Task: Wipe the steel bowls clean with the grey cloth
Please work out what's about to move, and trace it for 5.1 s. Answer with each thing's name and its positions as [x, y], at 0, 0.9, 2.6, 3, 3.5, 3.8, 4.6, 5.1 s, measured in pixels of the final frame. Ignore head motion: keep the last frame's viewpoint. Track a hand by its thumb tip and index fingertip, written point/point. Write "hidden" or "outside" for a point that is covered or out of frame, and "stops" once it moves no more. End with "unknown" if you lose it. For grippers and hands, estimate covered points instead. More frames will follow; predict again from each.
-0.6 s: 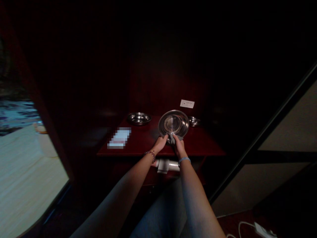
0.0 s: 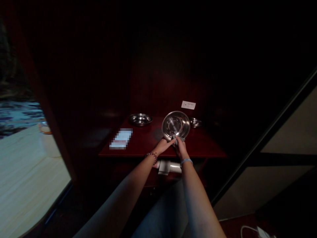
large steel bowl: [176, 126] [174, 127] [170, 127] [170, 129] [168, 129] [167, 130] [169, 130] [170, 129]
left hand: [175, 140]/[175, 137] [165, 132]/[167, 138] [167, 138]/[167, 137] [163, 136]/[163, 136] [162, 134]/[162, 133] unknown

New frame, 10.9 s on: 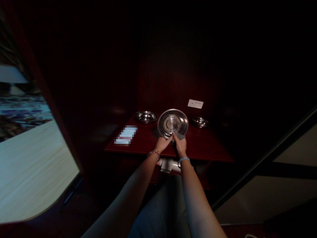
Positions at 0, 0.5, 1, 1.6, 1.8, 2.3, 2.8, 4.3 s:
left hand: [172, 137]/[172, 136] [172, 136]/[172, 134] [171, 136]/[172, 131] [169, 135]/[170, 131] [166, 134]/[166, 130] [166, 131]/[165, 128] [174, 137]/[173, 135] [163, 129]/[166, 131]
right hand: [174, 135]/[177, 133] [174, 136]/[176, 136] [177, 135]/[177, 137] [177, 134]/[176, 138] [178, 134]/[177, 136] [181, 134]/[181, 134] [182, 134]/[182, 133] [180, 134]/[179, 133]

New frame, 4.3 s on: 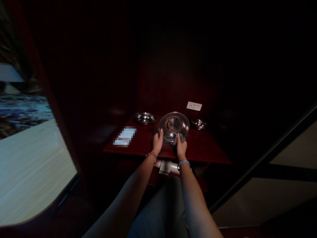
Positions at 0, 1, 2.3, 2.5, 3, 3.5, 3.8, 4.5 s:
left hand: [163, 130]/[165, 133] [173, 137]/[171, 132] [169, 137]/[167, 130] [169, 136]/[168, 131] [175, 142]/[173, 141] [173, 140]/[173, 138] [171, 137]/[170, 131] [161, 130]/[158, 125]

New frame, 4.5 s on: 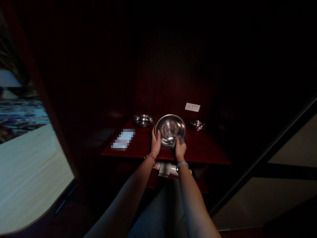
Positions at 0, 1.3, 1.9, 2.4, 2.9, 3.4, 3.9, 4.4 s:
large steel bowl: [170, 130] [172, 128] [169, 129] [165, 129] [169, 132] [171, 134] [174, 136] [176, 138]
grey cloth: [179, 141] [178, 141] [180, 140] [186, 137] [183, 137] [177, 137] [178, 134] [177, 133]
left hand: [159, 131]/[157, 127] [170, 139]/[170, 136] [161, 136]/[159, 130] [158, 134]/[154, 129] [160, 136]/[159, 131] [162, 137]/[160, 131] [165, 137]/[165, 133] [167, 136]/[168, 134]
right hand: [177, 138]/[177, 138] [178, 138]/[176, 138] [178, 137]/[178, 137] [181, 138]/[187, 137] [178, 140]/[185, 138] [176, 142]/[178, 137] [175, 140]/[180, 132] [175, 141]/[178, 132]

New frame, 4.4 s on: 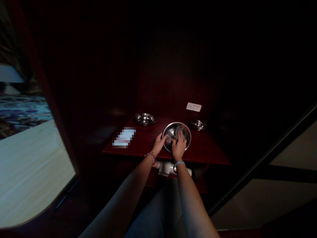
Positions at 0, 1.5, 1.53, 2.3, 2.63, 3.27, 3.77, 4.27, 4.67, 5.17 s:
grey cloth: [178, 133] [173, 144] [173, 143] [173, 135] [175, 136] [174, 145] [170, 148] [173, 142] stops
right hand: [176, 140]/[179, 132] [171, 143]/[169, 143] [170, 143]/[168, 144] [175, 141]/[168, 136] [179, 139]/[174, 133] [172, 149]/[171, 143] [171, 149]/[167, 147] unknown

